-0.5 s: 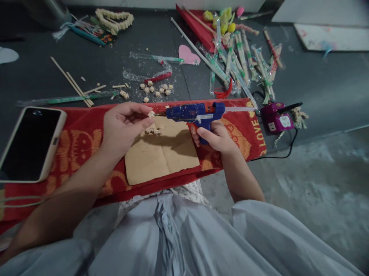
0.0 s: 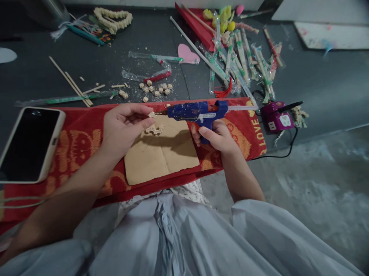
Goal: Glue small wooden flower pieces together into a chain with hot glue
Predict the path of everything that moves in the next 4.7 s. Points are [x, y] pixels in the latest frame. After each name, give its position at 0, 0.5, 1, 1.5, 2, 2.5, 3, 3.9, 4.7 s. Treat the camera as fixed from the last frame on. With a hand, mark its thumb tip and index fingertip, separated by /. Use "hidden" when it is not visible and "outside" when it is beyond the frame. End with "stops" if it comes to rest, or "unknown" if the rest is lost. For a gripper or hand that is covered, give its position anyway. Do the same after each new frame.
blue hot glue gun: [201, 113] [201, 113] [202, 114] [200, 114] [202, 114] [201, 113] [201, 114] [214, 112] hidden
small wooden flower piece: [152, 114] [151, 114] [153, 115] [153, 116] [151, 113] [152, 114] [152, 114] [155, 116] [166, 122]
left hand: [162, 120]/[149, 112] [160, 119]/[148, 111] [160, 121]/[150, 112] [160, 122]/[152, 113] [158, 116]/[148, 109] [159, 119]/[151, 112] [158, 120]/[152, 113] [162, 119]/[156, 113] [173, 136]/[162, 101]
right hand: [195, 128]/[193, 139] [195, 129]/[192, 137] [196, 130]/[200, 141] [195, 131]/[196, 139] [197, 130]/[199, 139] [197, 130]/[200, 137] [195, 131]/[194, 137] [222, 124]/[218, 110] [165, 125]/[163, 126]

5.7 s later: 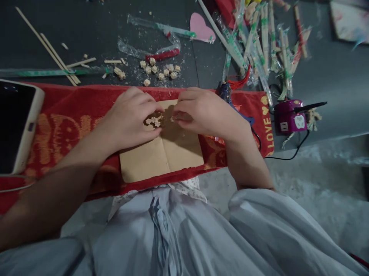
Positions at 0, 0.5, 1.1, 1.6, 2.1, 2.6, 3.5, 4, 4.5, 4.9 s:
left hand: [160, 129]/[162, 119] [161, 126]/[161, 122] [163, 123]/[158, 120] [164, 125]/[158, 121] [165, 125]/[161, 123] [164, 125]/[162, 123] [163, 125]/[163, 123] [164, 125]/[162, 122] [165, 127]/[161, 119] [152, 122]/[148, 119]
right hand: [178, 117]/[175, 121] [173, 120]/[173, 122] [174, 120]/[170, 121] [173, 121]/[169, 119] [173, 118]/[171, 120] [173, 118]/[171, 121] [170, 117]/[170, 124] [170, 117]/[170, 123] stops

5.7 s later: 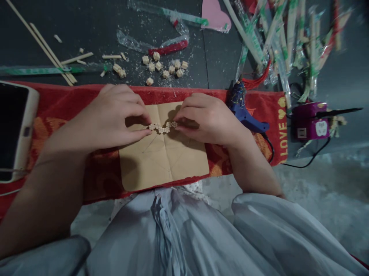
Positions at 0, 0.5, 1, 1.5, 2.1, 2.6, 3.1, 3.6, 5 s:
left hand: [152, 125]/[146, 125] [152, 124]/[147, 126] [151, 126]/[145, 126] [151, 125]/[146, 127] [152, 123]/[146, 124] [153, 123]/[146, 123] [150, 124]/[146, 123] [150, 125]/[145, 123] [167, 128]/[165, 129]

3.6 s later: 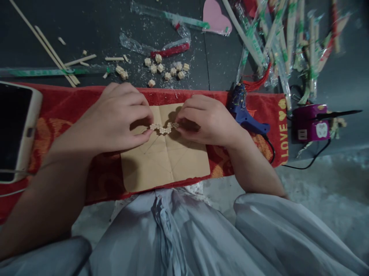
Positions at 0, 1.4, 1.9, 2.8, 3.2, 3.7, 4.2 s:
left hand: [152, 126]/[146, 124] [168, 130]/[166, 130] [168, 127]/[164, 128] [168, 128]/[163, 127] [166, 132]/[161, 129] [167, 134]/[157, 128] [164, 130]/[161, 125]

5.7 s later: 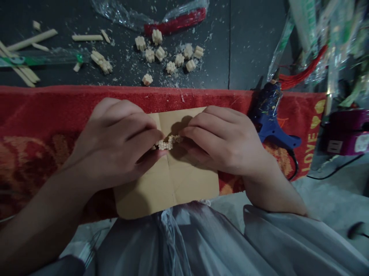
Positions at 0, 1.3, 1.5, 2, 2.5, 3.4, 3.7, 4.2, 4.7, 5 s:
small wooden flower piece: [178, 139] [177, 135] [177, 136] [178, 136] [177, 129] [171, 113] [165, 103] [179, 119] [177, 124] [185, 129]
chain of wooden flower pieces: [164, 145] [165, 142] [164, 143] [164, 143] [161, 138] [156, 128] [153, 121] [159, 123] [161, 129] [164, 133]
left hand: [165, 144]/[160, 139] [162, 143]/[170, 141] [163, 145]/[172, 143] [170, 146]/[159, 145] [166, 141]/[159, 138] [157, 128]/[152, 128] [153, 123]/[150, 122] [145, 125]/[156, 119] [157, 130]/[161, 121] [160, 132]/[162, 123]
right hand: [181, 137]/[180, 136] [180, 133]/[176, 132] [180, 133]/[175, 133] [181, 137]/[178, 135] [171, 140]/[178, 129] [202, 107]/[196, 113] [201, 104]/[191, 108] [222, 86]/[203, 83] [174, 130]/[168, 121] [183, 139]/[175, 119]

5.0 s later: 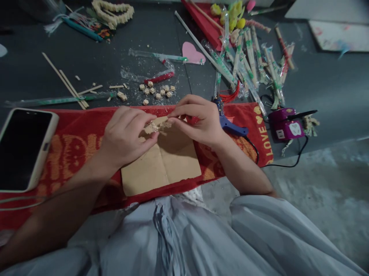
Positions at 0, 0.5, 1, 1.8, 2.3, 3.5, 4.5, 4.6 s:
chain of wooden flower pieces: [157, 127] [157, 129] [157, 128] [157, 120] [155, 122] stops
left hand: [155, 129]/[156, 122] [155, 130]/[155, 126] [155, 129]/[155, 124] [159, 124]/[150, 108] [164, 128]/[154, 112] stops

